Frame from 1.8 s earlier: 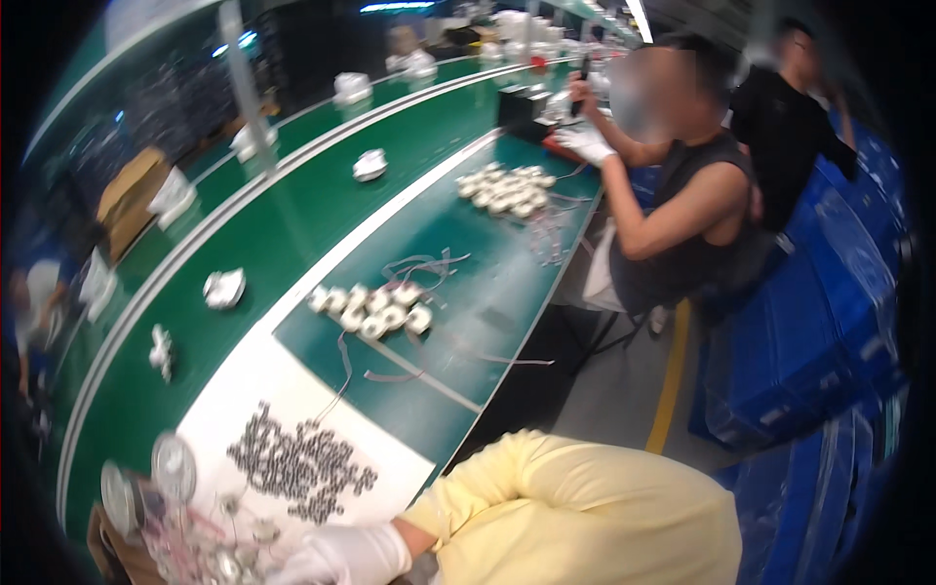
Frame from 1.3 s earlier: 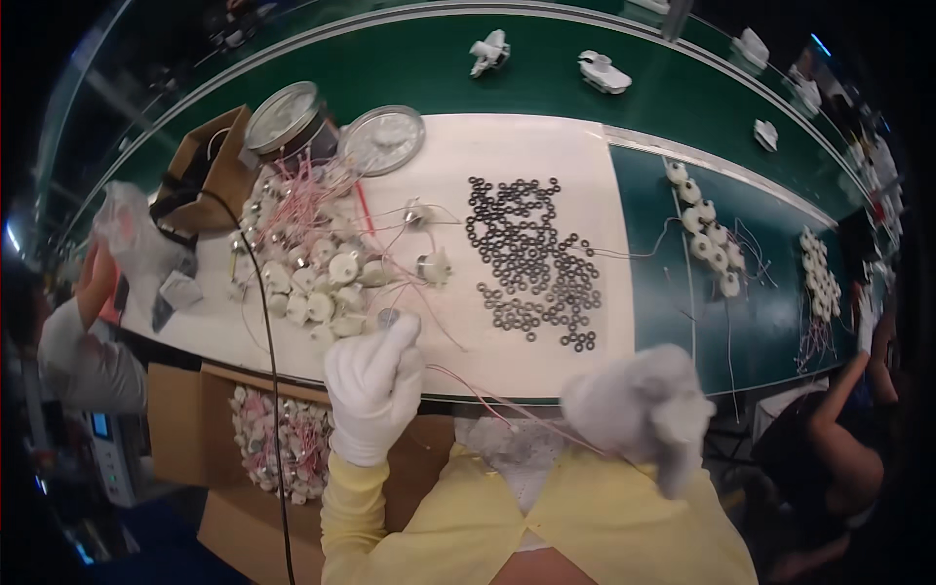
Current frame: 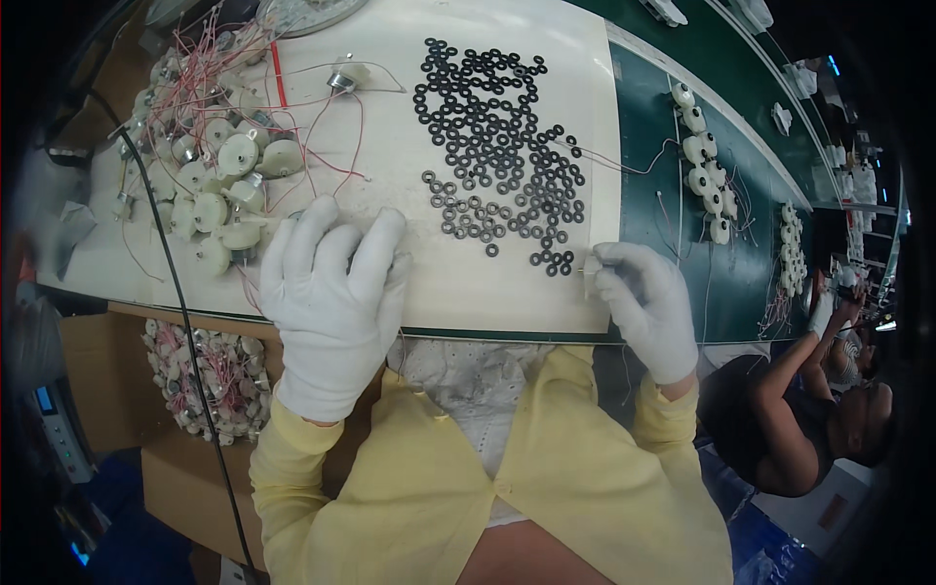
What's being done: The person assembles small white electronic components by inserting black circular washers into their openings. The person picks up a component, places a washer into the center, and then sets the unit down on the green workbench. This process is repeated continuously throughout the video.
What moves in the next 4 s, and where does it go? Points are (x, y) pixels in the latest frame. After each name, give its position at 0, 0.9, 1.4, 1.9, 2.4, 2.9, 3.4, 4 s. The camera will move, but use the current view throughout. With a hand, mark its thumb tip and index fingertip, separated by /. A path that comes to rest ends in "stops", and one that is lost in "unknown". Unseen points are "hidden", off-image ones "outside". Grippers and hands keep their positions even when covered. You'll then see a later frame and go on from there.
white round motor with wires: (601, 275) (592, 305) (617, 281) (630, 279) (728, 238) (727, 230) stops
black washer: hidden hidden (603, 285) (630, 272) (724, 232) (718, 224) stops
left hand: (379, 260)/(393, 215) (378, 264)/(393, 219) (373, 261)/(387, 216) (368, 263)/(377, 218) (358, 262)/(368, 219) (345, 271)/(335, 223) (339, 255)/(330, 212) (350, 250)/(347, 212)
right hand: (592, 279)/(594, 256) (587, 315)/(602, 293) (622, 270)/(628, 254) (599, 291)/(633, 249) (714, 251)/(734, 215) (736, 240)/(744, 220) (715, 173)/(719, 187) (723, 197)/(719, 188)

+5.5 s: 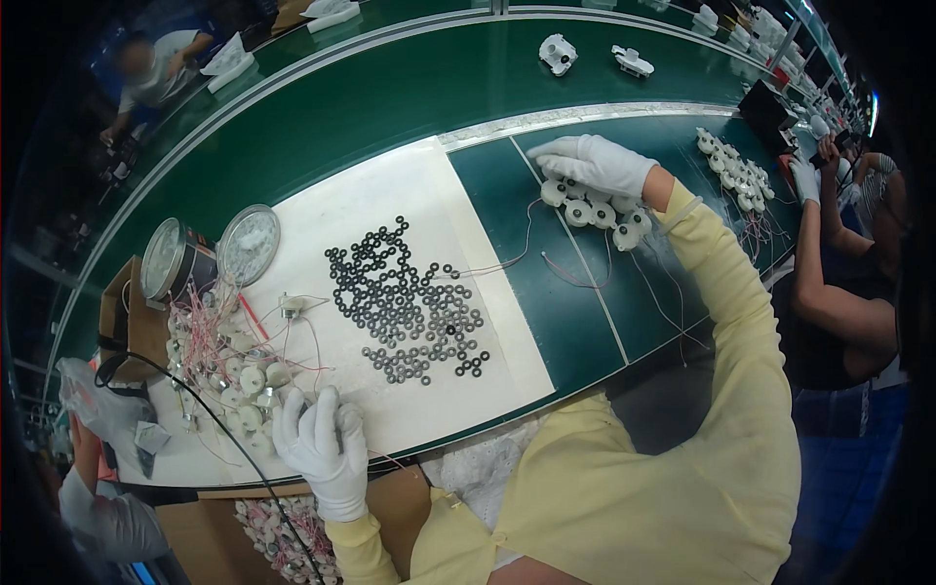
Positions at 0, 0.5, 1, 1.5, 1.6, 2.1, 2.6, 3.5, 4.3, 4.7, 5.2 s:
white round motor with wires: hidden (353, 436) (454, 329) (527, 338) (541, 332) (528, 331) (517, 333) (519, 354) (566, 317) (591, 292) (611, 163)
white round motor with wires: (292, 307) (292, 307) (292, 307) (302, 323) (305, 326) (317, 344) (381, 440) (386, 436) (380, 440) (377, 445) (375, 447)
black washer: hidden hidden hidden hidden hidden hidden hidden (502, 354) (568, 306) (592, 282) (611, 158)
left hand: (345, 411)/(327, 390) (327, 450)/(294, 373) (338, 403)/(322, 376) (294, 277)/(279, 301) (316, 280)/(300, 303) (321, 343)/(301, 321) (392, 434)/(371, 410) (398, 429)/(372, 414) (388, 433)/(368, 419) (388, 436)/(365, 420) (379, 437)/(367, 423)
right hand: (543, 161)/(530, 150) (401, 405)/(330, 360) (486, 347)/(343, 216) (534, 364)/(491, 327) (549, 343)/(510, 313) (528, 353)/(515, 317) (524, 344)/(510, 324) (514, 363)/(513, 343) (577, 297)/(570, 275) (578, 304)/(577, 277) (627, 160)/(603, 151)

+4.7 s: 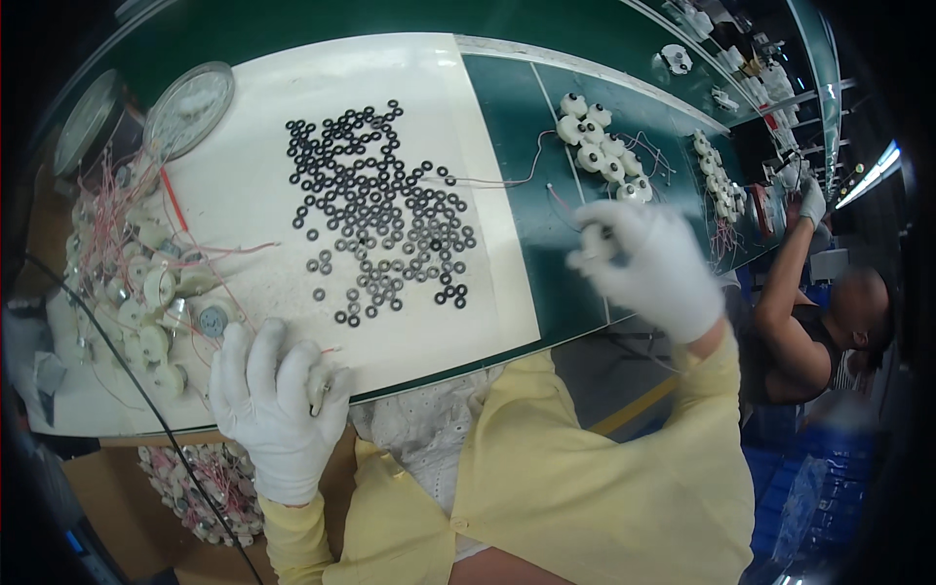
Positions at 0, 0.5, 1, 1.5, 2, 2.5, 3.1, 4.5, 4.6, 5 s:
white round motor with wires: (597, 243) (622, 128) (614, 128) stops
white round motor with wires: (319, 386) (316, 388) (307, 401) (416, 454) (550, 332) (516, 271) (516, 276) (510, 296) (506, 294) (543, 278)
white round motor with wires: hidden hidden hidden (203, 419) (219, 390) (285, 400) (284, 404) (285, 403) (283, 408) (276, 407)
black washer: (604, 233) (622, 124) (613, 124) hidden hidden hidden hidden hidden hidden hidden
left hand: (327, 372)/(306, 351) (316, 372)/(306, 354) (308, 382)/(297, 364) (448, 473)/(374, 381) (208, 387)/(188, 379) (287, 380)/(262, 364) (298, 380)/(267, 364) (297, 384)/(269, 366) (297, 384)/(268, 366) (292, 387)/(262, 370)
right hand: (582, 251)/(588, 222) (635, 132)/(614, 115) (644, 127)/(626, 99) (410, 462)/(400, 458) (529, 363)/(488, 294) (519, 297)/(507, 238) (511, 288)/(500, 261) (512, 301)/(501, 285) (507, 295)/(499, 275) (570, 247)/(570, 223)

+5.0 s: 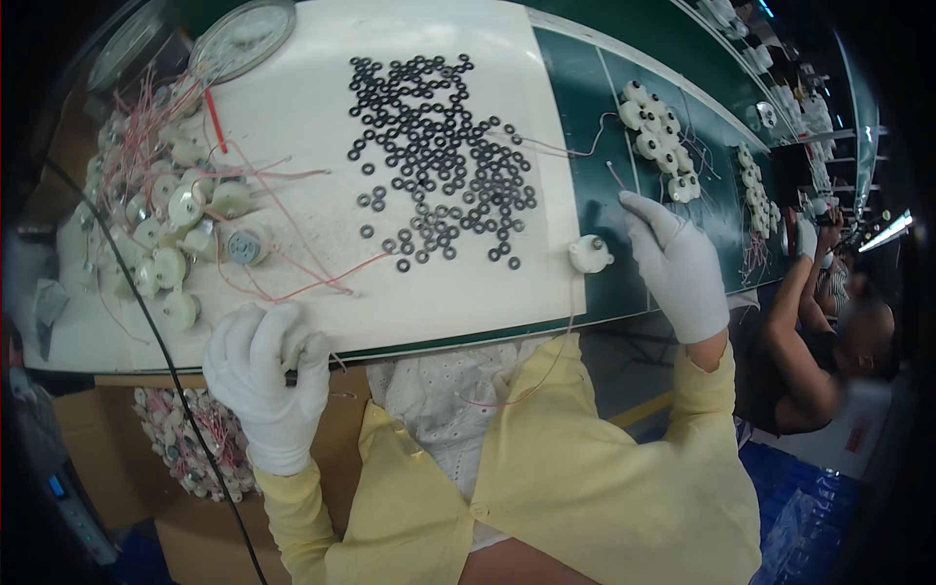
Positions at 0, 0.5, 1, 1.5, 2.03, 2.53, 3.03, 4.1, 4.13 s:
white round motor with wires: (589, 254) (703, 196) (688, 140) (680, 136) stops
white round motor with wires: (297, 351) (291, 354) (293, 356) (298, 367) (685, 247) (630, 284) (612, 263) (556, 266) (553, 266)
white round motor with wires: (246, 244) (246, 244) (246, 244) (246, 244) (246, 244) (242, 249) (253, 239) (317, 298) (317, 298)
black washer: (597, 244) (655, 178) (688, 137) (682, 140) hidden hidden hidden hidden hidden
left hand: (316, 333)/(287, 309) (306, 338)/(279, 314) (308, 337)/(281, 316) (314, 353)/(277, 328) (534, 465)/(515, 451) (251, 240)/(234, 224) (263, 222)/(243, 206) (303, 304)/(298, 263) (305, 304)/(299, 263)
right hand: (621, 227)/(622, 203) (689, 208)/(696, 174) (702, 153)/(679, 126) (700, 146)/(687, 117) (744, 245)/(602, 195) (610, 215)/(581, 288) (617, 250)/(599, 237) (563, 292)/(558, 250) (563, 291)/(557, 249)

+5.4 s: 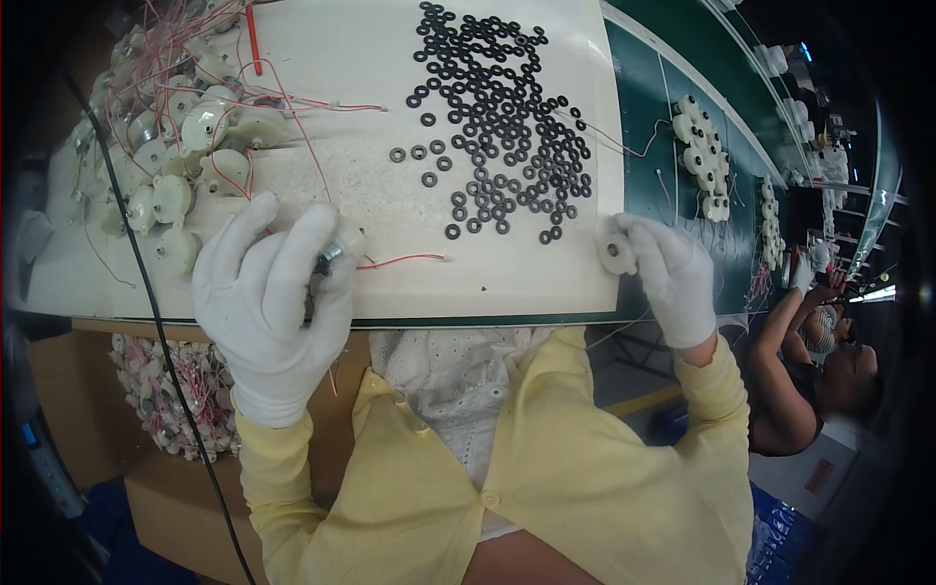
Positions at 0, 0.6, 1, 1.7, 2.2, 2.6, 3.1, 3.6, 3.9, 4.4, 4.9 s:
white round motor with wires: (616, 252) (627, 259) (751, 208) (721, 190) (727, 183) stops
white round motor with wires: (341, 249) (324, 252) (311, 256) (306, 267) (240, 365) (609, 332) (619, 291) (674, 275) (638, 288) (695, 299) (693, 263)
black washer: (613, 250) (713, 218) (756, 205) hidden hidden hidden hidden hidden hidden hidden hidden
left hand: (327, 254)/(330, 209) (314, 253)/(311, 207) (293, 258)/(299, 211) (296, 267)/(289, 226) (248, 417)/(189, 329) (603, 344)/(636, 340) (610, 309)/(619, 222) (429, 381)/(434, 330) (371, 339)/(363, 338) (397, 324)/(396, 294) (303, 309)/(290, 250)
right hand: (624, 247)/(620, 224) (600, 271)/(630, 238) (735, 216)/(749, 197) (721, 204)/(722, 195) (757, 206)/(758, 183) (624, 294)/(502, 222) (660, 230)/(618, 219) (666, 209)/(658, 318) (646, 216)/(637, 333) (740, 258)/(680, 312) (724, 240)/(673, 227)

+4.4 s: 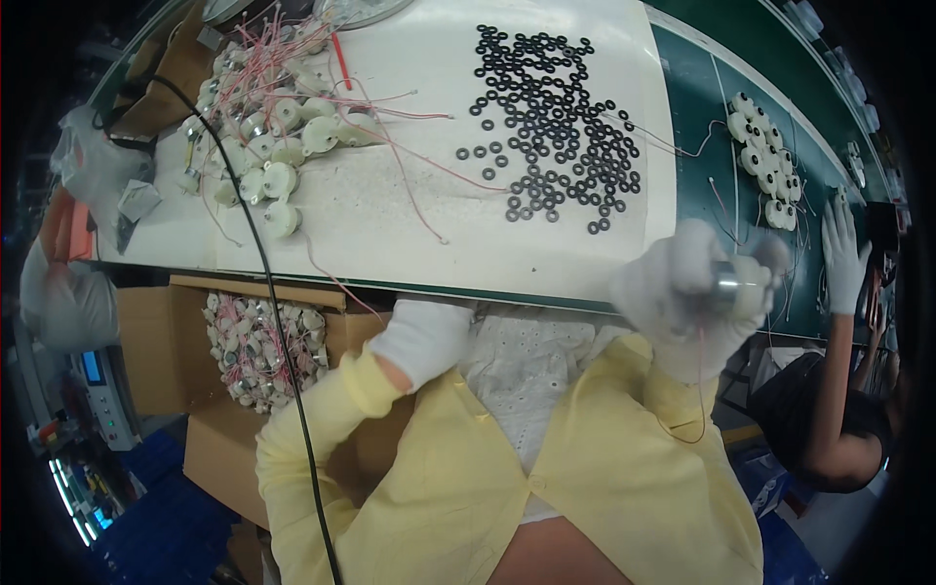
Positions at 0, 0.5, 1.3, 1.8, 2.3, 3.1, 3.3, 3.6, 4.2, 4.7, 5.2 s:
white round motor with wires: (736, 288) (750, 262) (658, 250) (653, 239) (636, 248) (645, 267) (684, 251) (685, 243) (824, 214) (797, 172) (785, 175)
white round motor with wires: hidden (352, 263) (370, 215) (377, 220) (379, 219) (376, 217) (373, 215) (362, 217) (358, 219) (348, 226) (324, 250)
black washer: hidden hidden hidden hidden hidden hidden (678, 247) (686, 242) (823, 213) hidden hidden
left hand: (473, 314)/(475, 287) (373, 266)/(367, 221) (386, 202)/(376, 161) (370, 216)/(372, 171) (372, 219)/(375, 168) (374, 211)/(375, 167) (377, 210)/(375, 166) (371, 209)/(368, 166) (368, 209)/(365, 171) (355, 219)/(353, 184) (325, 228)/(307, 195)
right hand: (780, 242)/(720, 301) (779, 236)/(729, 225) (662, 251)/(658, 226) (658, 244)/(653, 219) (633, 258)/(633, 223) (654, 267)/(647, 242) (685, 236)/(688, 215) (678, 245)/(705, 208) (811, 223)/(817, 196) (796, 186)/(786, 159) (793, 183)/(783, 163)

